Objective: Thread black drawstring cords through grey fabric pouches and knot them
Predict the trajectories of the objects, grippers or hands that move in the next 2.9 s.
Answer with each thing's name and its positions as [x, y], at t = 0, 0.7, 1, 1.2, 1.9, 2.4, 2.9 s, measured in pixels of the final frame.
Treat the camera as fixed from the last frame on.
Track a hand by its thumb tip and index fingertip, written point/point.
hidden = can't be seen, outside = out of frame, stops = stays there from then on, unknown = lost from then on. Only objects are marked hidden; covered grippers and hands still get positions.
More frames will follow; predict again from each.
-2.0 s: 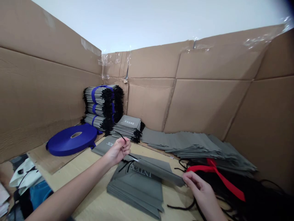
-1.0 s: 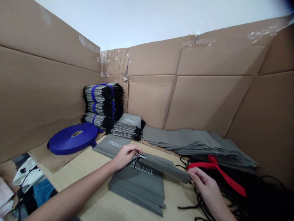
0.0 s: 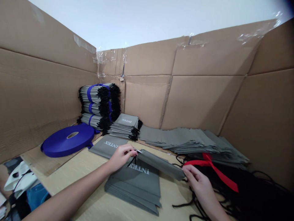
grey fabric pouch: [160, 165] [160, 165] [159, 167] [160, 167] [161, 167] [155, 167] [148, 163]
black drawstring cord: [135, 157] [134, 157] [133, 158] [133, 158] [124, 146] [183, 181] [179, 175]
thin metal threading needle: [139, 151] [137, 151] [137, 152] [137, 153] [160, 164] [181, 173] [187, 168]
left hand: [136, 150]/[136, 157] [135, 150]/[135, 152] [135, 151]/[134, 152] [135, 149]/[134, 151] [115, 136]/[114, 137] [145, 168]/[144, 164] [141, 165]/[137, 166]
right hand: [182, 168]/[183, 173] [184, 171]/[183, 175] [185, 172]/[184, 176] [185, 171]/[183, 176] [184, 172]/[182, 176] [183, 171]/[179, 171] [192, 167]/[188, 169]

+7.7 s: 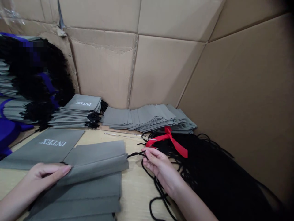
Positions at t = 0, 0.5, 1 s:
black drawstring cord: [139, 154] [140, 160] [138, 159]
right hand: [144, 151]/[142, 149] [147, 157]/[145, 154] [144, 153]/[143, 156]

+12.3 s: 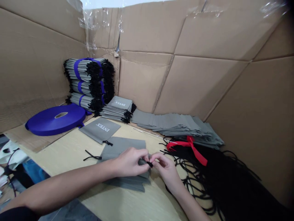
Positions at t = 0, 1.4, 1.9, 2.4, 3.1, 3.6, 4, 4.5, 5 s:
black drawstring cord: [150, 164] [149, 161] [149, 160] [151, 157] [152, 156] [151, 157] [154, 157] [154, 157] [151, 158]
left hand: [147, 164]/[147, 164] [147, 162]/[150, 159] [148, 162]/[149, 159] [149, 158]/[147, 157] [148, 158]/[152, 156] [148, 159]/[152, 158] [145, 159]/[155, 158] [151, 160]/[151, 164] [151, 159]/[148, 169]
right hand: [151, 159]/[151, 163] [150, 159]/[148, 162] [152, 159]/[149, 161] [155, 156]/[153, 158] [157, 152]/[155, 160] [153, 151]/[153, 163] [156, 151]/[160, 161] [157, 148]/[158, 159] [149, 160]/[150, 166]

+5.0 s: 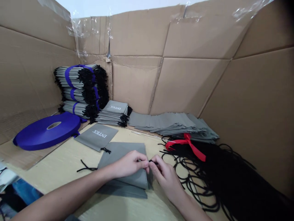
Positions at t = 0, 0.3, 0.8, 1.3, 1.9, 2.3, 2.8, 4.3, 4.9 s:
left hand: [151, 163]/[149, 173] [151, 163]/[151, 172] [149, 164]/[148, 174] [154, 165]/[148, 175] [150, 165]/[152, 163] [149, 166]/[147, 169] [150, 166]/[148, 167] [151, 163]/[150, 170] [152, 166]/[145, 171]
right hand: [149, 163]/[151, 169] [153, 159]/[158, 169] [159, 157]/[162, 167] [162, 156]/[151, 168] [152, 159]/[155, 167] [155, 158]/[159, 168] [156, 155]/[158, 166] [157, 159]/[153, 170] [154, 157]/[162, 173]

